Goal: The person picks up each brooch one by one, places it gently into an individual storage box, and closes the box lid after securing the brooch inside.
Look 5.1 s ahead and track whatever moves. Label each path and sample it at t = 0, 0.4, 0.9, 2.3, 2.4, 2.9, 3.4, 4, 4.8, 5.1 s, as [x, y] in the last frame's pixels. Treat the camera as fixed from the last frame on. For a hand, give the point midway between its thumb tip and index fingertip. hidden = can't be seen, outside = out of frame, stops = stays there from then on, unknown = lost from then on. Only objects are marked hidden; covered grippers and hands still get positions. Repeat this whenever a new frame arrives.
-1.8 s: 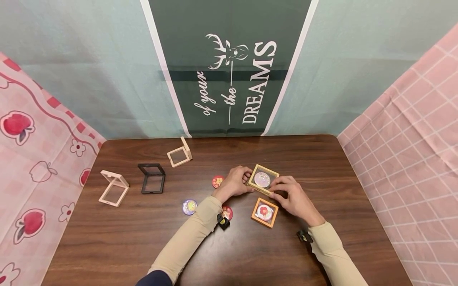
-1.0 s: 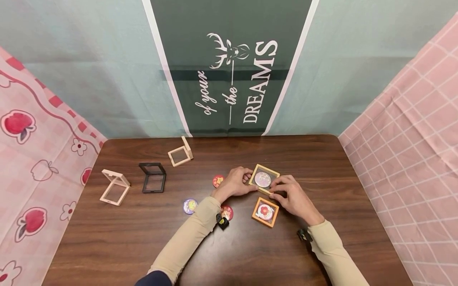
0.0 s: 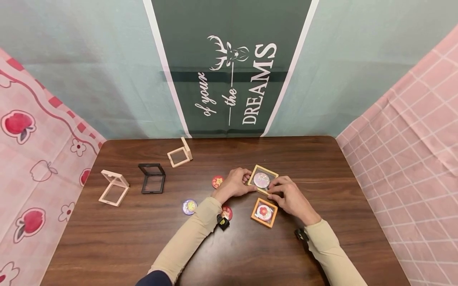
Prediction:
left hand: [259, 182] [254, 179] [240, 174] [127, 158] [121, 159] [86, 170] [102, 178] [110, 181] [113, 183] [112, 185]
right hand: [273, 197] [273, 196] [262, 195] [221, 206] [217, 208] [202, 210] [198, 207] [192, 208] stops

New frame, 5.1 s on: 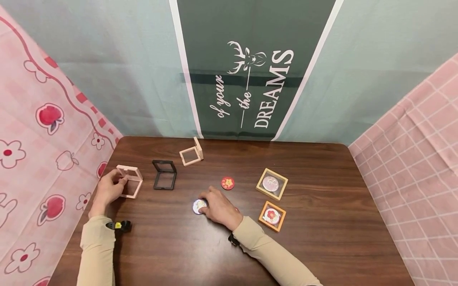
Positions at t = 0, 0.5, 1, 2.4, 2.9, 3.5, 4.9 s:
pale pink hinged display box: [130, 183] [131, 185] [132, 191] [159, 202] [170, 201] [182, 202] [197, 200]
left hand: [126, 179] [125, 184] [126, 191] [153, 200] [165, 198] [176, 200] [191, 197]
right hand: [201, 208] [206, 204] [207, 204] stops

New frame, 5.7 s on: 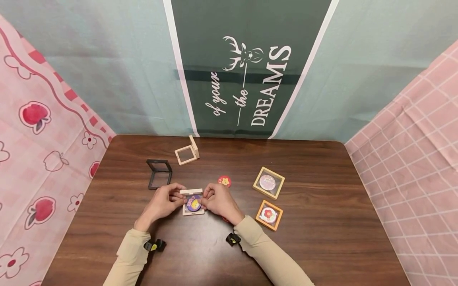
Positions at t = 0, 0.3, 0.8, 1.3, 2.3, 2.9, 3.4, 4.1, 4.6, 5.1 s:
left hand: [188, 198] [188, 198] [189, 197] [193, 195] [195, 211] [195, 217] [195, 218] [194, 219] [193, 223] [192, 219]
right hand: [205, 202] [204, 203] [205, 202] [202, 205] [205, 207] [202, 205] [202, 205] [202, 208] [201, 212] [200, 216]

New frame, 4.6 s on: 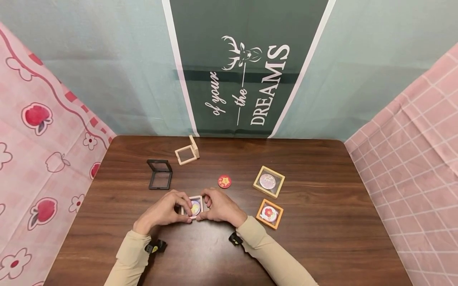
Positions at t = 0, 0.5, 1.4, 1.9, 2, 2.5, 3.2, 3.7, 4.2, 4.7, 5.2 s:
black hinged display box: [160, 175] [160, 175] [160, 175] [161, 175] [162, 176] [162, 178] [166, 177] [173, 178] [182, 180] [189, 182] [197, 185]
left hand: [193, 222] [192, 218] [152, 177] [156, 170] [158, 171] [158, 174] [160, 175] [167, 176] [176, 177] [184, 179] [193, 183]
right hand: [201, 211] [200, 215] [230, 211] [232, 215] [232, 215] [231, 216] [234, 214] [235, 213] [237, 210] stops

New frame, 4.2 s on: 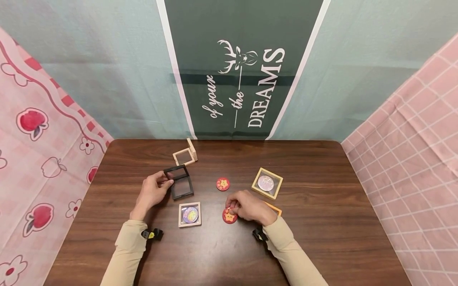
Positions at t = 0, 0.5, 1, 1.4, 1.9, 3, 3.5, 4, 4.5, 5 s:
black hinged display box: [180, 183] [187, 185] [195, 188] [203, 193] [209, 199] [214, 204] stops
red round brooch with yellow star: [230, 215] [231, 215] [231, 213] [230, 210] [229, 208] [220, 207] [217, 208] stops
left hand: [174, 180] [182, 182] [191, 186] [198, 191] [204, 197] [209, 202] stops
right hand: [235, 212] [236, 211] [236, 211] [238, 206] [236, 204] [230, 203] stops

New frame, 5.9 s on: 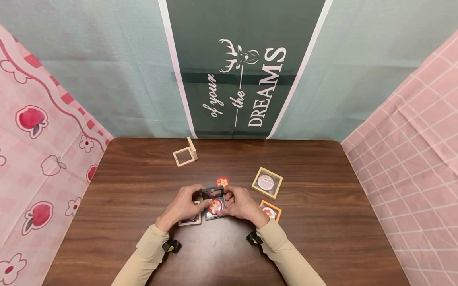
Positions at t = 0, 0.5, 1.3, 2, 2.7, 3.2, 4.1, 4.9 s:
left hand: [214, 201] [212, 192] [215, 205] [216, 214] [217, 216] [217, 217] [216, 215] [194, 169]
right hand: [225, 206] [224, 210] [225, 211] [225, 209] [225, 205] [224, 206] [223, 206] [230, 196]

